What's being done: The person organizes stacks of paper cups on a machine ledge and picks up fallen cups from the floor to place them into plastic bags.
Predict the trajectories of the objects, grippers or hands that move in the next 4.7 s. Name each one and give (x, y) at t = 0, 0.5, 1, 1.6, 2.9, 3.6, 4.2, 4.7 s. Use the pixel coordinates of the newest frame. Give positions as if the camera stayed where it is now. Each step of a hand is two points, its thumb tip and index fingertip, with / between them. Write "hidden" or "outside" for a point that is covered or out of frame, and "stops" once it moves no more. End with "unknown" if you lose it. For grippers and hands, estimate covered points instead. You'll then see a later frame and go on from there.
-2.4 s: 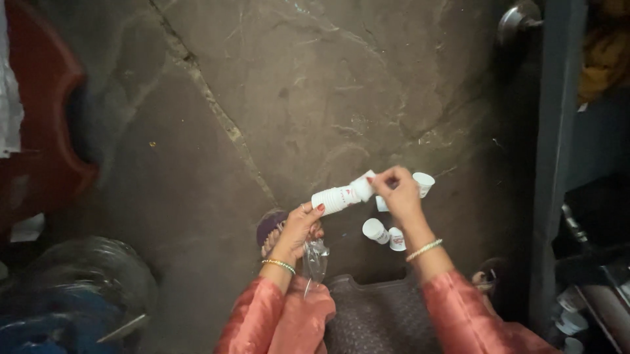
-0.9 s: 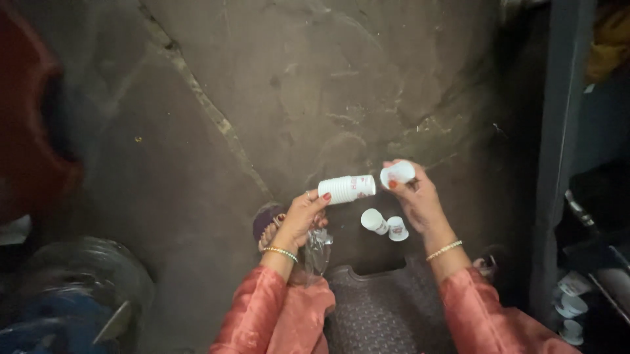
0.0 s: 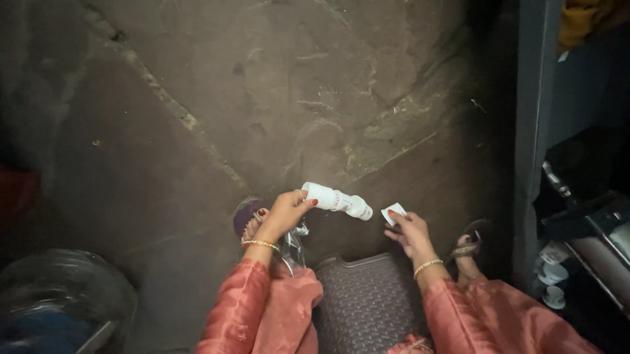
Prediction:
stack of white paper cups: (325, 197) (354, 200) (356, 272) (443, 325) outside outside outside outside
clear plastic bag: (292, 248) (304, 259) (284, 328) outside outside outside outside outside
white paper cup: (552, 254) (552, 254) (552, 254) (520, 275) hidden hidden hidden hidden
white paper cup: (553, 273) (553, 273) (553, 273) (553, 273) (553, 273) (551, 327) hidden hidden
left hand: (315, 202)/(311, 201) (320, 206)/(321, 205) (319, 264)/(324, 261) (400, 318)/(402, 310) (420, 350)/(420, 343) outside outside outside
right hand: (391, 213)/(393, 214) (371, 208)/(372, 194) (452, 284)/(455, 273) (476, 256)/(482, 259) (474, 306)/(474, 298) (503, 298)/(513, 295) outside unknown

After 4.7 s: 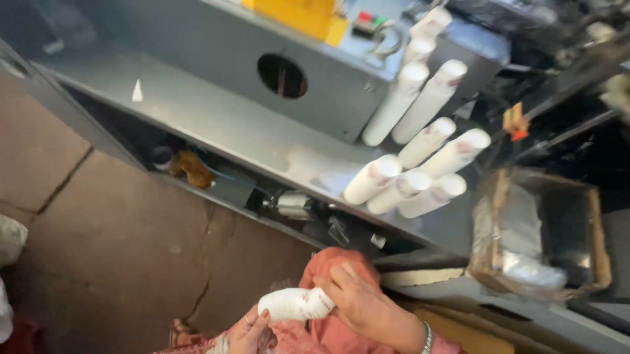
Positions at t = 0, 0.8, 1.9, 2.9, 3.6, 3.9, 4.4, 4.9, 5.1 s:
stack of white paper cups: (293, 304) (471, 317) (406, 195) (415, 174) stops
clear plastic bag: (290, 351) (375, 343) (323, 230) (322, 241) (321, 248) (323, 243) (337, 253) (352, 265) (353, 269)
stack of white paper cups: (433, 196) (433, 196) (433, 196) (481, 218) (487, 208) stops
stack of white paper cups: (456, 154) (456, 154) (456, 154) (456, 154) (450, 200) (444, 220) (460, 172) (449, 192) (449, 194)
left hand: (265, 311)/(274, 301) (402, 288)/(400, 298) (370, 212)/(377, 187) (373, 206)/(370, 185) (374, 208)/(369, 185) (375, 208)/(370, 186) (368, 210)/(363, 193) (398, 218)/(390, 232) (399, 218)/(393, 235)
right hand: (329, 305)/(317, 282) (408, 330)/(418, 281) (382, 229)/(394, 218) (464, 233)/(492, 231) (454, 204)/(466, 185) (410, 234)/(431, 222) (423, 200)/(439, 172) (415, 212)/(422, 182) (418, 215)/(426, 185)

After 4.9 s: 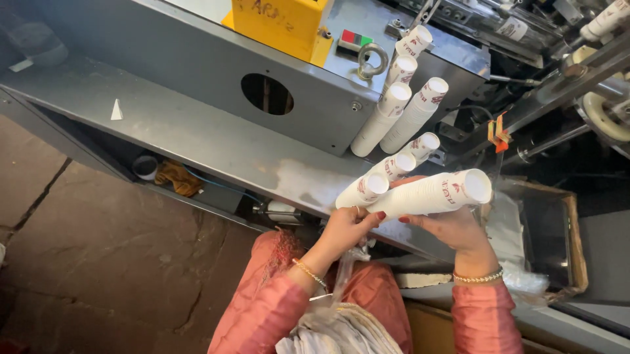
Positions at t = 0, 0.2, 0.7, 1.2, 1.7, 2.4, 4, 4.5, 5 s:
clear plastic bag: (346, 270) (348, 275) (368, 272) (344, 277) (348, 284) (356, 281) hidden hidden hidden
stack of white paper cups: (429, 195) (429, 195) (456, 221) (389, 209) (390, 205) (404, 185) stops
left hand: (382, 217)/(375, 228) (382, 216)/(378, 231) (388, 213)/(382, 227) (361, 224)/(356, 229) (383, 219)/(376, 233) (389, 229)/(373, 241) unknown
right hand: (400, 219)/(402, 189) (402, 220)/(406, 189) (420, 235)/(431, 209) (375, 229)/(382, 213) (401, 218)/(403, 189) (451, 152)/(469, 129) (604, 79)/(617, 71) outside outside

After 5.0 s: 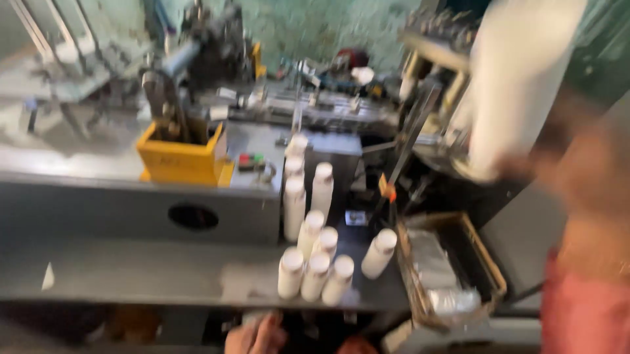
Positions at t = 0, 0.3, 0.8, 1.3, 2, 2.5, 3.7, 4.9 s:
stack of white paper cups: (338, 280) (338, 280) (338, 280) (337, 305) (323, 306) (313, 308) (310, 303) (319, 289)
long stack of white paper cups: (514, 84) outside (368, 351) (364, 261) (369, 292) (349, 272) (354, 267) (349, 293)
left hand: (264, 339)/(277, 335) (298, 340)/(312, 330) (330, 333)/(344, 339) (322, 300)/(323, 303) (354, 320)/(334, 308) (322, 321)/(313, 332) (332, 304)/(337, 328) (347, 311)/(344, 330)
right hand: (498, 163)/(505, 104) outside outside (349, 295)/(349, 264) (366, 319)/(346, 269) (330, 298)/(335, 274) (336, 293)/(332, 270) (349, 300)/(347, 275)

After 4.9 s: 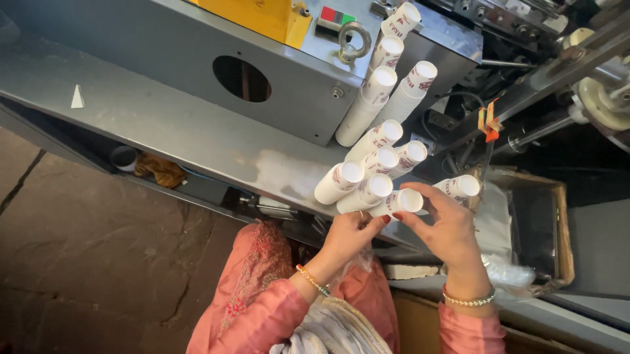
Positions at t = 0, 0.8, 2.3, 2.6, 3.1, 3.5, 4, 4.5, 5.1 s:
clear plastic bag: (356, 265) (314, 287) (240, 335) (234, 340) (235, 334) (242, 326) (245, 330) (245, 330) (254, 302)
long stack of white paper cups: (396, 204) (387, 195) (351, 338) (358, 340) (361, 334) (360, 333) (369, 316) (374, 310) (394, 302)
left hand: (386, 220)/(371, 234) (343, 234)/(332, 244) outside/(349, 336) outside/(348, 340) outside/(348, 333) outside/(345, 329) outside/(344, 317) (356, 348)/(347, 302) (357, 347)/(350, 298)
right hand: (398, 213)/(406, 186) (410, 63)/(424, 38) outside/(364, 323) outside/(359, 322) outside/(368, 317) outside/(365, 319) (378, 343)/(380, 301) (379, 338)/(382, 296) (384, 332)/(388, 292)

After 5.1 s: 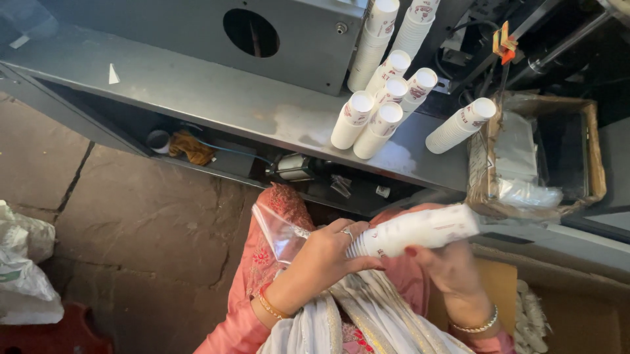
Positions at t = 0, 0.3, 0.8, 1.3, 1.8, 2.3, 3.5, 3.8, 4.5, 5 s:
clear plastic bag: (281, 234) (277, 236) (300, 249) (301, 240) (309, 237) hidden (328, 211) (349, 206) hidden hidden
long stack of white paper cups: (413, 231) (414, 234) (424, 233) (430, 229) (437, 230) (446, 214) (399, 177) (394, 187) (387, 142) (384, 141)
left hand: (379, 267)/(369, 226) (384, 257)/(369, 227) (383, 258)/(377, 226) (390, 259)/(379, 211) (394, 259)/(388, 214) (395, 224)/(400, 197) (332, 157)/(333, 162) (352, 166)/(352, 169) (355, 154)/(348, 133) (352, 152)/(344, 131)
right hand: (404, 251)/(406, 218) (408, 253)/(419, 216) (423, 250)/(432, 213) (422, 254)/(419, 213) (421, 252)/(427, 213) (421, 222)/(431, 194) (372, 180)/(389, 155) (371, 178)/(386, 155) (371, 159)/(385, 141) (397, 160)/(403, 144)

